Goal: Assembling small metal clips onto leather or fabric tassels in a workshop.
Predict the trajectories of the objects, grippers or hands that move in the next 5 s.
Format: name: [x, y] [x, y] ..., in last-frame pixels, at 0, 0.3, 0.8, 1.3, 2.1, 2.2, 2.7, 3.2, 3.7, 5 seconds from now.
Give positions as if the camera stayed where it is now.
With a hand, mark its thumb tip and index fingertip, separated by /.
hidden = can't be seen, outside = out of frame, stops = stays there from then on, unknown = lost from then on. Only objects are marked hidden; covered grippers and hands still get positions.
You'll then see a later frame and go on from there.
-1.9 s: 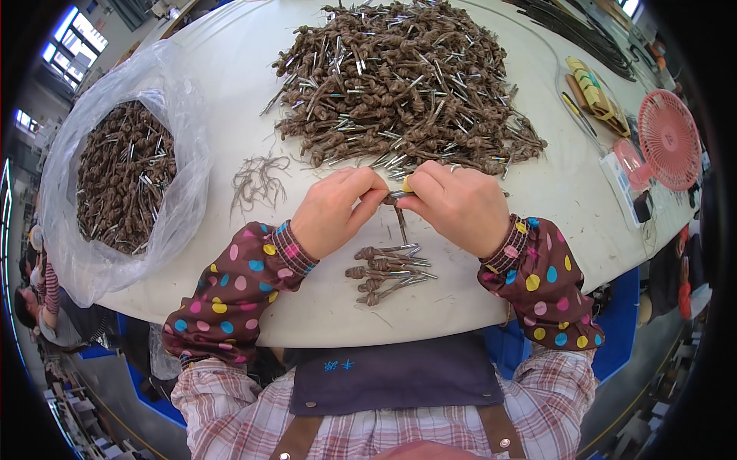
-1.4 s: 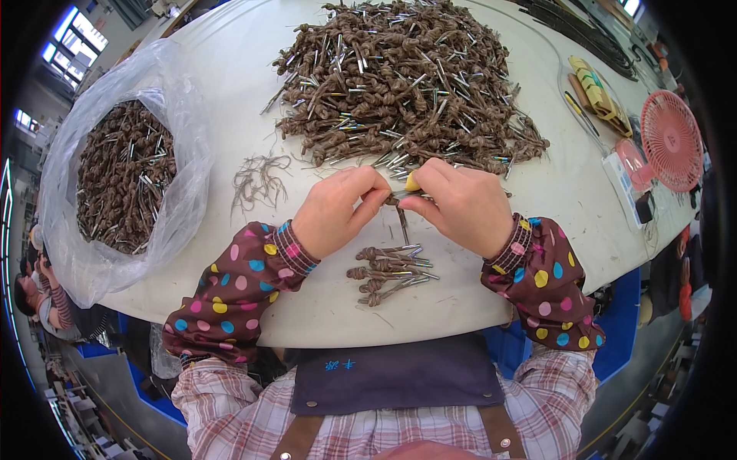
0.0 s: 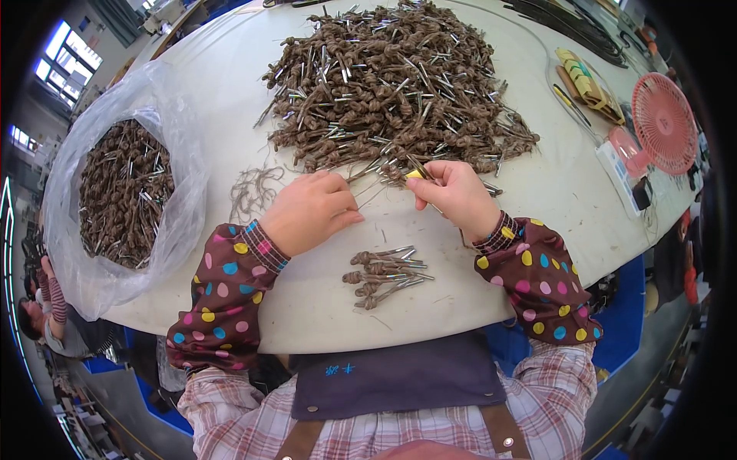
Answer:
small metal thread snips: [424, 174] [418, 186] [413, 186] [422, 180] [412, 189] [411, 190] [428, 185] [427, 182] [422, 183] [415, 212]
brown knotted tassel with metal tips: [405, 184] [399, 184] [393, 185] [395, 195] [383, 195] [383, 197] [391, 193] [397, 204] [397, 217] [385, 196]
left hand: [351, 207]/[358, 201] [373, 185]/[368, 167] [355, 179]/[365, 172] [358, 180]/[362, 178] [364, 191]/[372, 187] [362, 187]/[366, 183] [352, 175]/[357, 160] [368, 199]/[376, 194] [381, 220]/[380, 215] [373, 209]/[376, 202]
right hand: [406, 184]/[408, 189] [399, 188]/[403, 191] [396, 191]/[399, 193] [399, 189]/[414, 172] [392, 201]/[405, 187] [395, 203]/[410, 184] [408, 195]/[421, 189] [406, 196]/[418, 190] [406, 204]/[410, 187] [399, 221]/[422, 210]

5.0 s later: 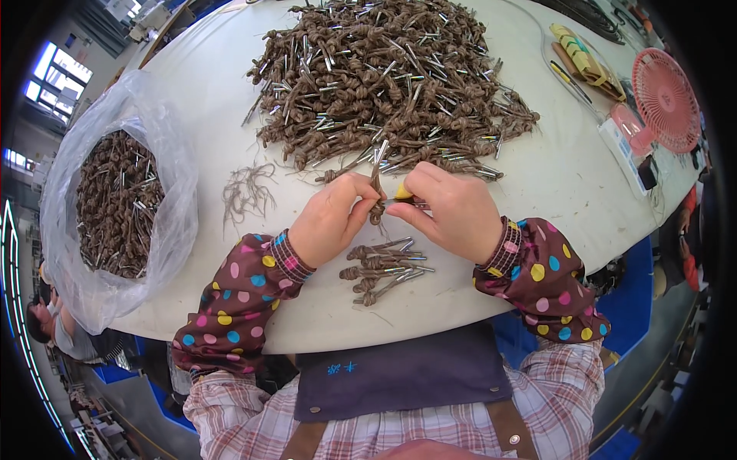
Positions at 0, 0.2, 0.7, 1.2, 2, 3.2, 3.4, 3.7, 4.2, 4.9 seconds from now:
small metal thread snips: [410, 201] [404, 206] [412, 161] [443, 150] [433, 158] [407, 200] [421, 188] [421, 171] [445, 157] [423, 182]
brown knotted tassel with metal tips: [378, 186] [379, 190] [385, 197] [401, 172] [396, 194] [388, 184] [383, 186] [380, 187] [381, 194] [384, 204]
left hand: [366, 200]/[368, 193] [371, 204]/[371, 195] [373, 202]/[376, 197] [346, 178]/[345, 146] [370, 203]/[374, 198] [369, 196]/[368, 189] [368, 193]/[366, 190] [360, 181]/[362, 180] [291, 220]/[306, 201] [355, 208]/[366, 198]
right hand: [394, 211]/[417, 198] [392, 215]/[417, 201] [387, 183]/[393, 168] [412, 165]/[408, 150] [407, 180]/[401, 170] [390, 207]/[409, 194] [396, 196]/[412, 170] [405, 185]/[412, 163] [418, 163]/[426, 172] [401, 204]/[409, 193]

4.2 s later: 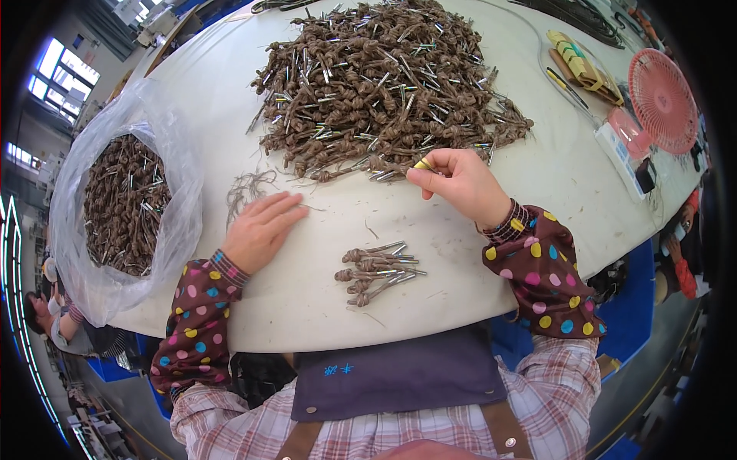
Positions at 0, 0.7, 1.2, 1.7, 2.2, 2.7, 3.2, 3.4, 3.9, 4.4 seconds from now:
small metal thread snips: [434, 168] [413, 192] [406, 212] [417, 188] [417, 182] [418, 173] [414, 177] [408, 191] [374, 190] [367, 189]
brown knotted tassel with metal tips: [372, 204] [375, 213] [374, 255] hidden hidden hidden hidden hidden hidden hidden
brown knotted tassel with metal tips: [342, 171] [342, 171] [335, 180] [372, 193] [371, 191] [371, 184] [366, 186] [364, 190] [353, 197] [343, 198]
left hand: [288, 230]/[303, 212] [348, 218]/[360, 208] [325, 193]/[323, 180] [339, 195]/[342, 179] [342, 196]/[344, 190] [331, 188]/[336, 172] [340, 189]/[340, 187] [339, 188]/[340, 186] [346, 196]/[343, 190] [343, 190]/[341, 187]
right hand: [408, 173]/[417, 183] [392, 213]/[400, 203] [390, 229]/[393, 209] [392, 199]/[392, 188] [392, 195]/[389, 183] [395, 189]/[390, 183] [389, 187]/[386, 185] [385, 194]/[389, 177] [372, 200]/[394, 188] [373, 199]/[391, 184]

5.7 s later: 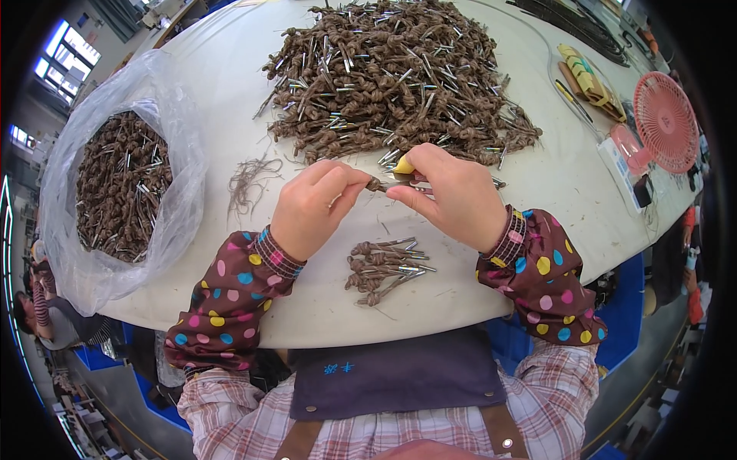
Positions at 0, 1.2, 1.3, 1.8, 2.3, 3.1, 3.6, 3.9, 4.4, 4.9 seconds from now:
small metal thread snips: [415, 182] [425, 185] [420, 186] [409, 193] [419, 189] [405, 208] [410, 204] [406, 211] [427, 174] [439, 170]
brown knotted tassel with metal tips: [383, 187] [387, 189] [385, 193] [383, 210] [388, 214] [374, 193] [374, 198] [376, 195] [379, 204] [403, 196]
left hand: [353, 185]/[359, 177] [358, 197]/[372, 172] [362, 202]/[375, 179] [370, 215]/[374, 208] [379, 221]/[382, 224] [369, 200]/[370, 198] [371, 201]/[370, 199] [372, 204]/[370, 201] [376, 212]/[375, 212] [341, 175]/[339, 163]
right hand: [393, 191]/[413, 170] [406, 196]/[416, 180] [405, 200]/[413, 183] [396, 212]/[404, 194] [400, 210]/[399, 195] [388, 218]/[407, 204] [393, 215]/[410, 205] [390, 219]/[407, 207] [399, 192]/[411, 181] [409, 188]/[410, 179]

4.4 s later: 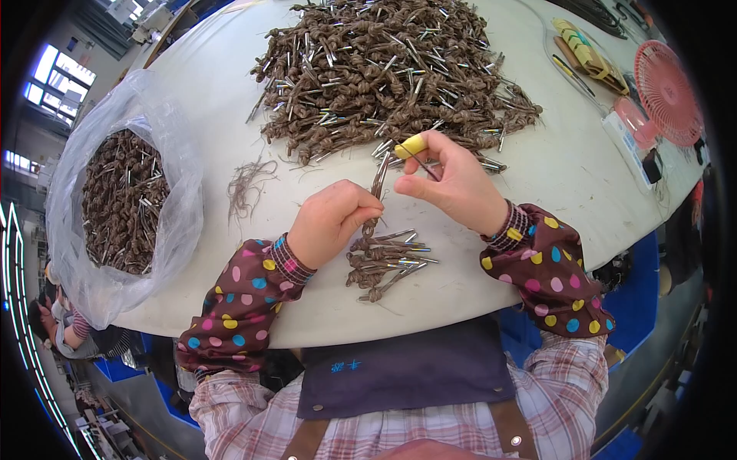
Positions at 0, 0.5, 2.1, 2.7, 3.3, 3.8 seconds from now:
small metal thread snips: [421, 163] [434, 158] [431, 166] [418, 175] [403, 203] [403, 206]
brown knotted tassel with metal tips: [375, 198] [399, 188] [391, 207] [384, 203] [376, 189] [381, 195]
left hand: [372, 206]/[371, 206] [335, 171]/[333, 159] [371, 211]/[377, 204] [373, 209]/[377, 209] [366, 200]/[367, 195] [370, 201]/[370, 196]
right hand: [393, 185]/[407, 171] [404, 180]/[405, 169] [397, 193]/[396, 181] [398, 196]/[400, 162] [390, 212]/[409, 198] [389, 215]/[409, 198]

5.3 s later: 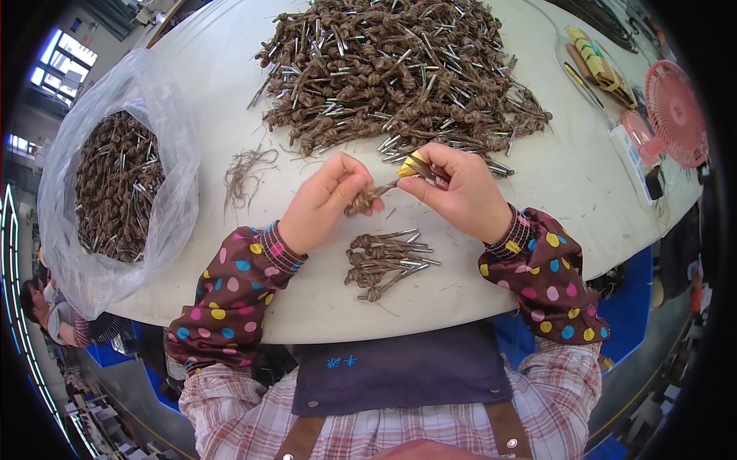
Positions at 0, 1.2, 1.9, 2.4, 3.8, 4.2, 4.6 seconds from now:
small metal thread snips: [427, 171] [395, 194] [396, 190] [418, 177] [422, 174] [398, 186] [411, 178]
brown knotted tassel with metal tips: [379, 192] [380, 193] [379, 191] [384, 186] [391, 182] [381, 187] [382, 183]
left hand: [357, 176]/[363, 180] [374, 207]/[379, 182] [376, 203]/[381, 179] [370, 197]/[375, 175] [370, 195]/[375, 172] [373, 199]/[378, 175] [370, 192]/[377, 172]
right hand: [404, 186]/[413, 166] [401, 206]/[417, 191] [397, 200]/[415, 187] [399, 189]/[412, 173] [410, 183]/[424, 143] [400, 198]/[414, 183] [401, 191]/[416, 176]

